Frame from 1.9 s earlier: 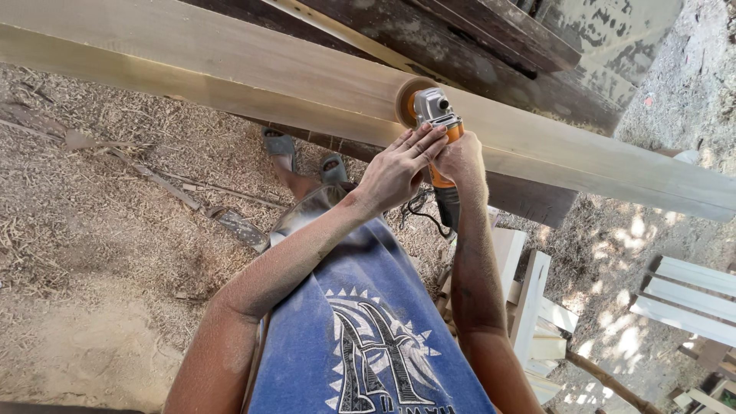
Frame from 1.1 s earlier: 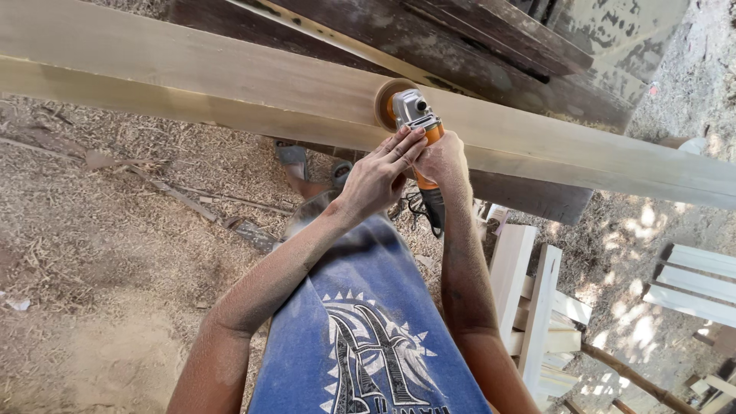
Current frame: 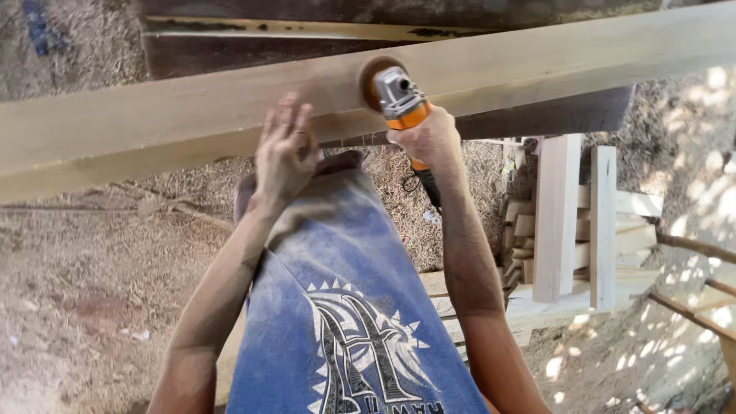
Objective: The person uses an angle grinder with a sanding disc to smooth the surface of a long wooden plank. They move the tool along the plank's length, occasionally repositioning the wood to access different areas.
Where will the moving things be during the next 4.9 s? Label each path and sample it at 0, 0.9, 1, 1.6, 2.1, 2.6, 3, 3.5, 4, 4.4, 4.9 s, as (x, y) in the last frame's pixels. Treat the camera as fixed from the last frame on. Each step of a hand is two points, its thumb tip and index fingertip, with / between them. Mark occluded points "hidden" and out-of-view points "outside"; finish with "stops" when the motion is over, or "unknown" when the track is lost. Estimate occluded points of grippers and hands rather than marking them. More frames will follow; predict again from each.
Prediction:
orange angle grinder: (407, 117) (539, 108) (518, 113) (432, 107) (562, 100) (447, 92) (417, 92) (569, 84) (625, 84) (512, 107) (363, 123)
left hand: (311, 139)/(309, 108) (110, 124)/(59, 110) (110, 122)/(59, 110) (108, 104)/(47, 114) (104, 107)/(46, 117) (104, 107)/(46, 113) (103, 110)/(40, 117) (100, 110)/(33, 114) (89, 113)/(43, 121) (104, 109)/(55, 112) (132, 108)/(64, 93)
right hand: (395, 141)/(408, 120) (526, 104)/(537, 99) (506, 109)/(516, 103) (417, 122)/(432, 108) (549, 95)/(560, 94) (429, 107)/(445, 97) (402, 113)/(418, 97) (555, 82)/(564, 80) (612, 82)/(621, 84) (495, 115)/(509, 104) (348, 137)/(363, 120)

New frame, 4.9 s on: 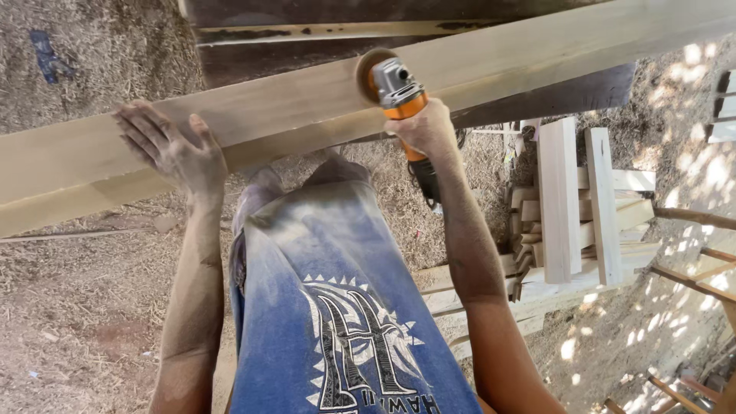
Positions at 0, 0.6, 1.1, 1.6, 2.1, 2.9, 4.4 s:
orange angle grinder: (405, 114) (403, 118) (448, 109) (483, 104) (528, 91) (539, 74) (367, 117)
left hand: (186, 117)/(129, 105) (192, 119)/(132, 104) (190, 118)/(130, 102) (180, 118)/(124, 105) (173, 117)/(119, 106) (173, 116)/(124, 106) (391, 131)/(392, 94)
right hand: (393, 128)/(404, 112) (393, 136)/(407, 121) (435, 125)/(447, 112) (470, 116)/(483, 104) (514, 102)/(523, 91) (525, 78)/(533, 66) (377, 98)/(389, 82)

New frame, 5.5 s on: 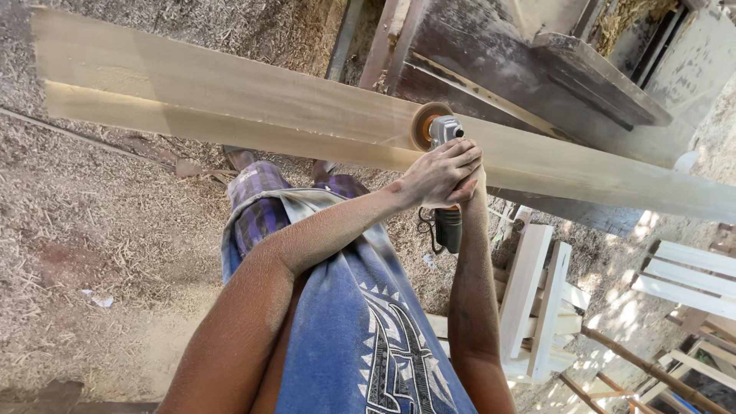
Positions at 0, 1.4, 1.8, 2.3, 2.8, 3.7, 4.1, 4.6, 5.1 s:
orange angle grinder: (444, 164) (408, 153) (389, 147) (361, 137) (320, 123) (230, 106) (408, 142) (536, 173) (352, 131)
left hand: (475, 184)/(479, 157) (431, 174)/(436, 143) (413, 168)/(416, 136) (377, 161)/(384, 122) (341, 138)/(340, 101) (241, 118)/(248, 80) (356, 137)/(355, 94) (148, 64)/(107, 26) (101, 51)/(55, 13)
right hand: (463, 154)/(462, 157) (422, 139)/(423, 137) (400, 134)/(408, 128) (370, 129)/(383, 120) (327, 119)/(345, 98) (253, 106)/(261, 105) (395, 151)/(405, 147) (524, 172)/(530, 169) (336, 149)/(353, 147)

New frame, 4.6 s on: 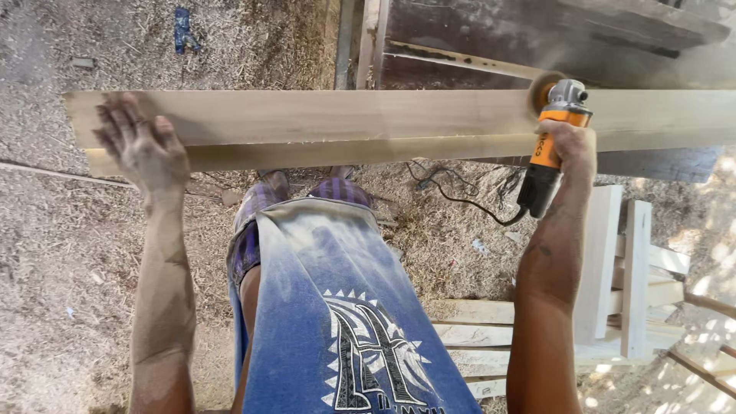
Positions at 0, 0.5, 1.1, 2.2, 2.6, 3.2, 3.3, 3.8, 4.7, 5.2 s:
orange angle grinder: (555, 131) (344, 132) (417, 158) (425, 159) (298, 159) (156, 156) (151, 158) (185, 166) (145, 155) (129, 158)
left hand: (158, 116)/(122, 93) (122, 114)/(84, 93) (217, 127)/(169, 101) (204, 140)/(185, 110) (95, 148)/(71, 116) (97, 157)/(140, 156) (100, 156)/(143, 156) (104, 150)/(146, 156) (78, 145)/(129, 148) (105, 155)/(114, 145)
right hand: (541, 133)/(550, 128) (331, 152)/(350, 147) (403, 176)/(419, 169) (413, 169)/(428, 158) (279, 177)/(304, 164) (145, 181)/(174, 158) (142, 185)/(171, 161) (169, 188)/(193, 168) (129, 177)/(164, 154) (109, 183)/(152, 158)

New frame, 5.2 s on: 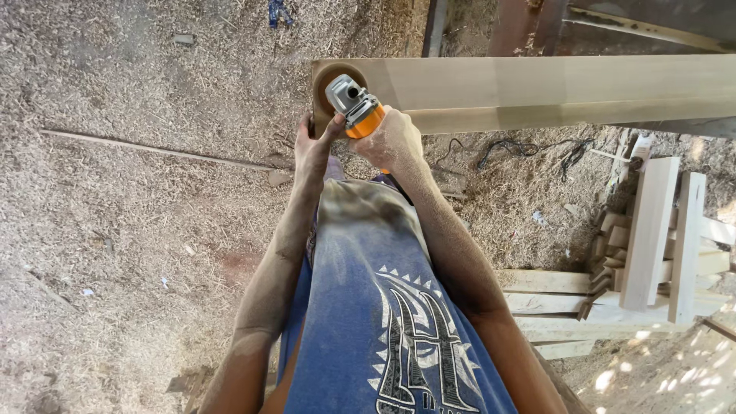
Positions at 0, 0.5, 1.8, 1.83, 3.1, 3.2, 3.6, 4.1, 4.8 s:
orange angle grinder: (363, 122) (367, 129) (410, 123) (409, 123) (366, 107) (370, 110) (381, 119) (399, 128) (420, 136)
left hand: (342, 120)/(308, 114) (347, 134)/(302, 130) (393, 114)/(298, 87) (391, 114)/(297, 87) (343, 101)/(255, 85) (349, 104)/(260, 87) (363, 113)/(274, 90) (380, 122)/(294, 97) (401, 132)/(313, 108)
right hand: (351, 144)/(376, 122) (356, 154)/(375, 134) (394, 140)/(414, 126) (393, 140)/(412, 126) (351, 127)/(370, 110) (355, 132)/(374, 114) (367, 140)/(383, 120) (373, 153)/(400, 129) (399, 151)/(421, 140)

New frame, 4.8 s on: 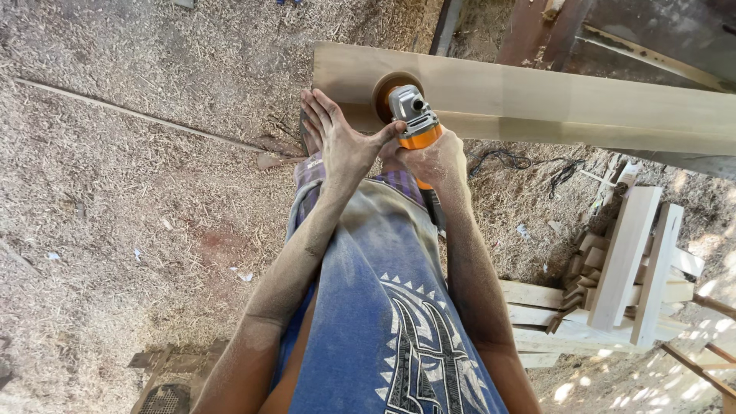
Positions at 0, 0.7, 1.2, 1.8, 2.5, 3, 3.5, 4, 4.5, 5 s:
orange angle grinder: (419, 137) (451, 141) (492, 146) (625, 158) (604, 152) (499, 135) (510, 183) (528, 221) (571, 163) (564, 107)
long pale wooden plank: (615, 114) (615, 114) (615, 114) (615, 114) (615, 114) (639, 119) (654, 123) (693, 122) (670, 105) (689, 93)
left hand: (400, 130)/(312, 93) (436, 135)/(348, 89) (483, 135)/(407, 83) (422, 101)/(400, 69) (322, 89)/(283, 73) (313, 106)/(306, 97) (323, 37)/(307, 33) (327, 12)/(299, 19) outside (412, 2)/outside
right hand: (395, 149)/(419, 140) (433, 154)/(449, 143) (475, 160)/(490, 151) (611, 159)/(619, 154) (591, 156)/(599, 149) (485, 148)/(497, 139) (492, 198)/(501, 182) (520, 218)/(520, 222) (557, 169)/(558, 165) (552, 116)/(556, 116)

